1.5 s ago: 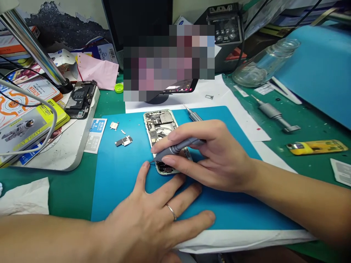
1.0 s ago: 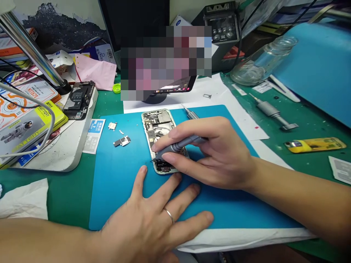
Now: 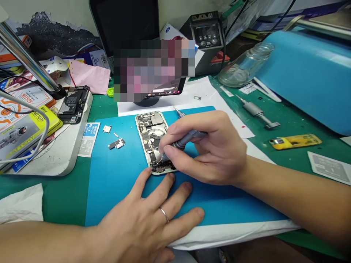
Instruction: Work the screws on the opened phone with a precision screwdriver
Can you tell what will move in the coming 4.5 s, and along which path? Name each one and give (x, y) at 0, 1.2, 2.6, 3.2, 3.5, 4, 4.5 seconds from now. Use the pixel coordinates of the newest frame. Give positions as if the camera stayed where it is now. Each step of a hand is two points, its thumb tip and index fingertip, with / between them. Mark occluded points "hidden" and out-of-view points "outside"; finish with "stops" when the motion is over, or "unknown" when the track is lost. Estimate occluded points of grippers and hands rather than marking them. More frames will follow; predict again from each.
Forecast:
gray precision screwdriver: (185, 139) (185, 140) (184, 136) (185, 135) (184, 136) (169, 154) (164, 151)
left hand: (178, 251)/(202, 210) (178, 252)/(202, 211) (177, 249)/(201, 211) (176, 251)/(201, 212) (177, 251)/(201, 212) (178, 247)/(200, 210) (179, 243)/(200, 211)
right hand: (166, 145)/(168, 141) (167, 145)/(168, 142) (165, 143)/(170, 135) (165, 141)/(170, 132) (165, 141)/(168, 131) (157, 164)/(159, 150) (154, 163)/(153, 151)

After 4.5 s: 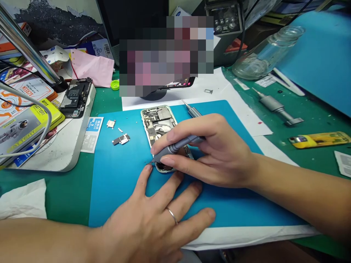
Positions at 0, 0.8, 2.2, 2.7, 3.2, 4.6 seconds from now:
gray precision screwdriver: (175, 148) (180, 149) (184, 151) (186, 147) (219, 118) hidden
left hand: (185, 242)/(209, 212) (187, 240)/(209, 212) (184, 250)/(211, 210) (184, 247)/(211, 212) (183, 250)/(214, 211) (187, 249)/(207, 208)
right hand: (162, 160)/(163, 147) (169, 157)/(169, 150) (178, 157)/(178, 152) (177, 153)/(176, 147) (188, 127)/(208, 79) unknown

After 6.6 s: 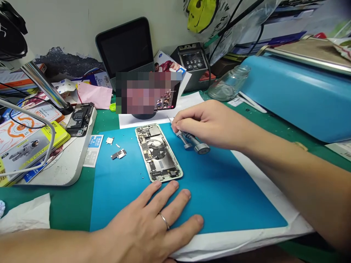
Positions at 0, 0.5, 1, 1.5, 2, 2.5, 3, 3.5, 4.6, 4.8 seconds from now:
dark gray ribbed precision screwdriver: (192, 140) hidden (160, 157) (159, 164) (181, 133) (195, 123) (191, 129) hidden hidden hidden
left hand: outside/(200, 220) outside/(200, 218) (184, 262)/(199, 218) (183, 262)/(200, 218) (192, 237)/(188, 212) (156, 164)/(156, 159) (155, 163)/(160, 165) stops
right hand: (177, 124)/(178, 136) (181, 158)/(168, 141) (155, 175)/(147, 147) (154, 178)/(138, 148) (164, 149)/(173, 103) (174, 134)/(190, 92) (172, 140)/(186, 99) (169, 147)/(197, 102) (167, 149)/(196, 101) (171, 147)/(204, 102)

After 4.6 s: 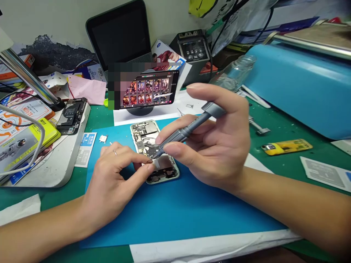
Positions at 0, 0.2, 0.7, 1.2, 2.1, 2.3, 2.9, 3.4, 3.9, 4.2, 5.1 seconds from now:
dark gray ribbed precision screwdriver: (185, 132) (185, 132) (185, 133) (183, 135) (186, 134) (185, 134) (182, 138) (173, 150) (170, 151) (167, 156) (162, 164)
left hand: (151, 164)/(153, 168) (151, 164)/(154, 167) (149, 163)/(153, 168) (150, 165)/(153, 172) (150, 165)/(154, 171) (151, 165)/(154, 170) (182, 239)/(178, 234) (192, 262)/(177, 224) (191, 262)/(177, 223) (188, 259)/(178, 222) (184, 256)/(178, 223)
right hand: (160, 151)/(192, 95) (164, 149)/(201, 97) (162, 149)/(197, 100) (159, 153)/(190, 103) (161, 154)/(197, 99) (161, 153)/(194, 98) (168, 149)/(182, 107) (159, 154)/(151, 137) (154, 158)/(146, 143) (160, 157)/(141, 145) (164, 162)/(147, 171)

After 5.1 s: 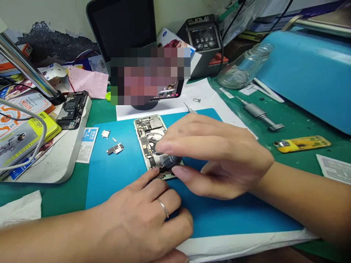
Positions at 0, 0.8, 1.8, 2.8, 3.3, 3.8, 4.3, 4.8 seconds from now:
dark gray ribbed precision screwdriver: (171, 161) (169, 161) hidden (172, 156) (173, 153) (174, 157) stops
left hand: (191, 256)/(184, 222) (189, 255)/(182, 219) (202, 254)/(194, 229) outside/(178, 251) (198, 255)/(195, 231) (195, 261)/(193, 221) (194, 261)/(195, 222) (195, 254)/(194, 219)
right hand: (172, 159)/(155, 168) (176, 156)/(154, 159) (167, 160)/(150, 158) (170, 160)/(154, 153) (169, 154)/(148, 156) (171, 158)/(148, 164) stops

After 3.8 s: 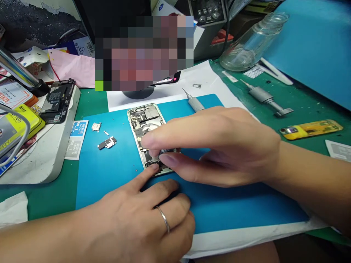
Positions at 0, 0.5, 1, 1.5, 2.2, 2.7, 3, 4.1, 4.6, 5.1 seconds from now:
dark gray ribbed precision screwdriver: (169, 150) (167, 149) (168, 149) (170, 145) (171, 146) (169, 146) (168, 148) (164, 153) (197, 107) (182, 112)
left hand: (193, 261)/(191, 217) (192, 260)/(193, 218) (193, 253)/(191, 215) (191, 254)/(192, 216) (194, 253)/(194, 216) (192, 255)/(194, 216) (185, 262)/(191, 255) (139, 198)/(153, 219) (136, 158)/(143, 144) (146, 156)/(151, 145)
right hand: (166, 152)/(138, 160) (165, 155)/(140, 157) (165, 155)/(138, 158) (165, 155)/(138, 146) (162, 150)/(139, 153) (164, 155)/(132, 151) unknown

